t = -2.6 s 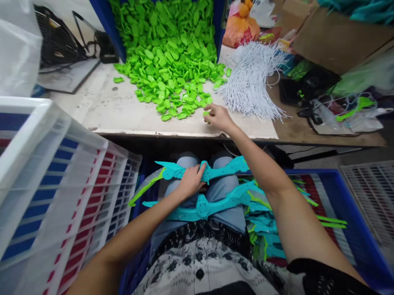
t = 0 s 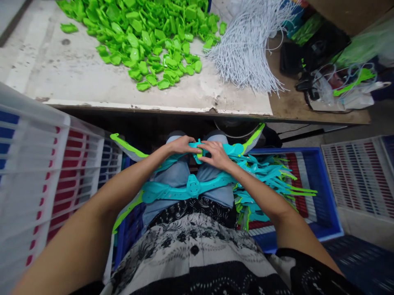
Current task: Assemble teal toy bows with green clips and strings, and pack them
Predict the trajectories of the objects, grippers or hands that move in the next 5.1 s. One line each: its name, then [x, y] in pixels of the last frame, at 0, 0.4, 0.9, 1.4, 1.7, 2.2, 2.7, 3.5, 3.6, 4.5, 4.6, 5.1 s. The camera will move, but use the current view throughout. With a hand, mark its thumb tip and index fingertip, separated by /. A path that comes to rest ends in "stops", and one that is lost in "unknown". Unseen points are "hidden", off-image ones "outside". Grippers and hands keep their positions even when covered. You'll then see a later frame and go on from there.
small green clip: hidden hidden [173, 81] [200, 101] [198, 115] [200, 147] [197, 133] [195, 155] stops
small green clip: hidden hidden hidden hidden hidden hidden hidden hidden hidden [160, 88] [159, 87] [194, 96]
left hand: [201, 152]/[194, 149] [200, 157]/[199, 144] [196, 167]/[200, 150] [197, 157]/[192, 138] [194, 148]/[196, 142] [197, 140]/[197, 145] [193, 130]/[194, 131] [192, 141]/[193, 144] [194, 143]/[194, 147] [195, 165]/[194, 160] [195, 184]/[193, 170] [199, 179]/[197, 171]
right hand: [199, 159]/[197, 146] [199, 161]/[196, 140] [170, 78]/[174, 82] [201, 103]/[201, 104] [197, 120]/[196, 116] [199, 150]/[195, 142] [191, 139]/[193, 131] [196, 159]/[192, 154] [196, 158]/[192, 153] [162, 91]/[160, 88] [157, 88]/[156, 84] [195, 95]/[194, 94]

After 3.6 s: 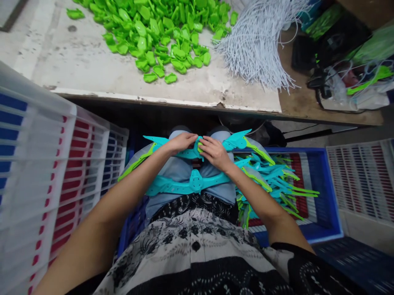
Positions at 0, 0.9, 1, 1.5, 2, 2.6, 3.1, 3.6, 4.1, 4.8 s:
small green clip: hidden [163, 73] [163, 74] [202, 87] [202, 178] [201, 187] [201, 183] hidden hidden hidden
small green clip: hidden hidden hidden hidden hidden hidden hidden [176, 64] [210, 94] [207, 177]
left hand: [200, 137]/[199, 142] [199, 159]/[198, 155] [199, 179]/[197, 165] [203, 175]/[201, 166] [202, 172]/[199, 174] [203, 177]/[201, 172] [194, 193]/[201, 174] [201, 185]/[196, 185] [203, 179]/[199, 178] [203, 175]/[203, 176]
right hand: [201, 153]/[197, 148] [169, 82]/[168, 80] [164, 79]/[163, 75] [203, 88]/[202, 87] [203, 177]/[199, 172] [199, 184]/[199, 169] [200, 187]/[196, 169] [171, 62]/[177, 63] [212, 90]/[215, 95] [207, 184]/[206, 176]

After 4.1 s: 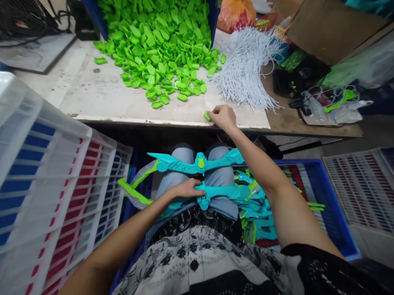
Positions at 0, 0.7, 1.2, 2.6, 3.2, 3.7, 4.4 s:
teal toy bow with green tips: [203, 195] [205, 197] [204, 195] [204, 193] [198, 187] [191, 184] [201, 187]
small green clip: hidden hidden hidden [205, 196] [199, 185] stops
small green clip: [207, 116] [208, 190] [205, 199] hidden hidden hidden hidden
white string: hidden hidden hidden hidden hidden [255, 95] [261, 136]
white string: hidden hidden hidden hidden hidden [257, 95] [263, 136]
left hand: [205, 193]/[200, 192] [205, 189]/[205, 190] [207, 196]/[202, 192] [211, 191]/[204, 192] [202, 183]/[197, 178] [195, 173]/[192, 167] [266, 148]/[266, 150]
right hand: [209, 112]/[212, 116] [209, 197]/[207, 189] [203, 204]/[206, 197] [210, 199]/[208, 188] [244, 117]/[240, 121] [249, 99]/[252, 98] [260, 139]/[260, 139]

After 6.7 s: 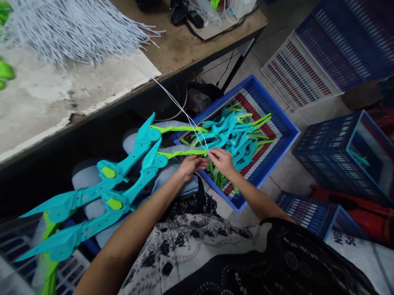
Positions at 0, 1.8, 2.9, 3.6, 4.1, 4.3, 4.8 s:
teal toy bow with green tips: [109, 175] [109, 175] [109, 173] [109, 171] [113, 172] [110, 174] [127, 154]
teal toy bow with green tips: [115, 205] [118, 210] [122, 218] stops
white string: [182, 111] [152, 216] [153, 211] stops
white string: [183, 108] [180, 119] [197, 128] [184, 140] [133, 181] [88, 218] [60, 222]
left hand: [203, 159]/[206, 158] [97, 263]/[102, 254] [190, 140]/[192, 138] [175, 139]/[173, 144] unknown
right hand: [209, 154]/[206, 154] [211, 157]/[212, 157] [202, 129]/[201, 131] [198, 134]/[201, 122] [195, 132]/[197, 119] [146, 149]/[143, 140] [93, 190]/[69, 190]

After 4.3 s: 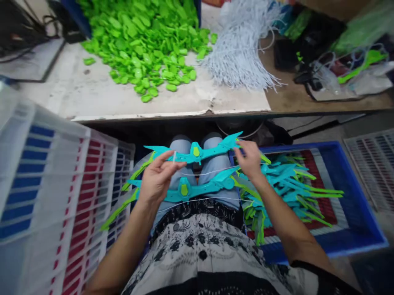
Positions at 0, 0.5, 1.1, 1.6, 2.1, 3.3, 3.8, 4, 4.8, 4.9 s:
teal toy bow with green tips: [196, 152] [204, 145] [205, 148] [204, 149] [204, 148] [199, 151] [181, 154] [182, 160] [176, 160] [178, 158]
white string: [206, 173] [213, 165] [191, 164] [180, 160] [180, 159] [178, 158] [160, 159] [166, 162] [160, 168] [172, 164]
left hand: [178, 163]/[175, 157] [161, 164]/[164, 166] [124, 160]/[127, 163] [108, 143]/[112, 144] [109, 139]/[114, 140] [111, 137]/[113, 135] [107, 143]/[112, 141] [113, 145]/[115, 146] [81, 139]/[85, 137] [88, 137]/[94, 138]
right hand: [234, 152]/[233, 145] [183, 156]/[172, 147] [185, 153]/[178, 145] [184, 154]/[177, 146] [185, 153]/[178, 145] [180, 152]/[174, 145] [107, 140]/[112, 142] [107, 132]/[116, 132] [98, 144]/[105, 146] [96, 137]/[100, 139]

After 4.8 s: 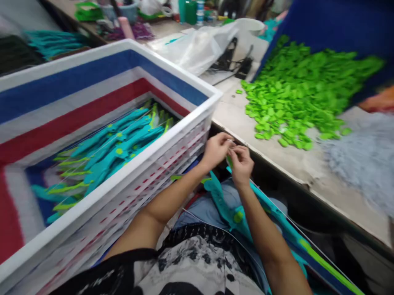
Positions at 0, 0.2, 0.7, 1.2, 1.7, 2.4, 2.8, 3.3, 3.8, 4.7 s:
teal toy bow with green tips: [266, 202] [269, 202] [284, 210] [282, 211] [284, 214] [274, 218] stops
teal toy bow with green tips: [238, 218] [238, 218] [238, 218] [238, 218] [238, 218] [252, 229] [249, 231] [249, 253] stops
white string: [222, 232] [222, 232] [222, 232] [222, 232] [222, 232] [211, 225] [212, 224] [229, 247] [232, 244] [231, 244]
white string: [277, 209] [293, 217] [311, 223] [304, 239] [289, 245] [264, 238] [264, 238] [264, 238] hidden hidden
left hand: [230, 142]/[233, 142] [237, 144]/[234, 145] [239, 145]/[235, 147] [246, 150]/[242, 151] [241, 157]/[240, 157] [197, 213]/[192, 218] [201, 207]/[195, 212] [201, 181]/[197, 181] [205, 177]/[205, 176] [203, 174]/[205, 175]
right hand: [234, 150]/[232, 152] [239, 147]/[236, 148] [239, 149]/[237, 143] [247, 149]/[243, 151] [244, 156]/[239, 157] [193, 183]/[191, 175] [195, 184]/[193, 175] [206, 200]/[207, 189] [209, 199]/[209, 187] [208, 198]/[209, 187]

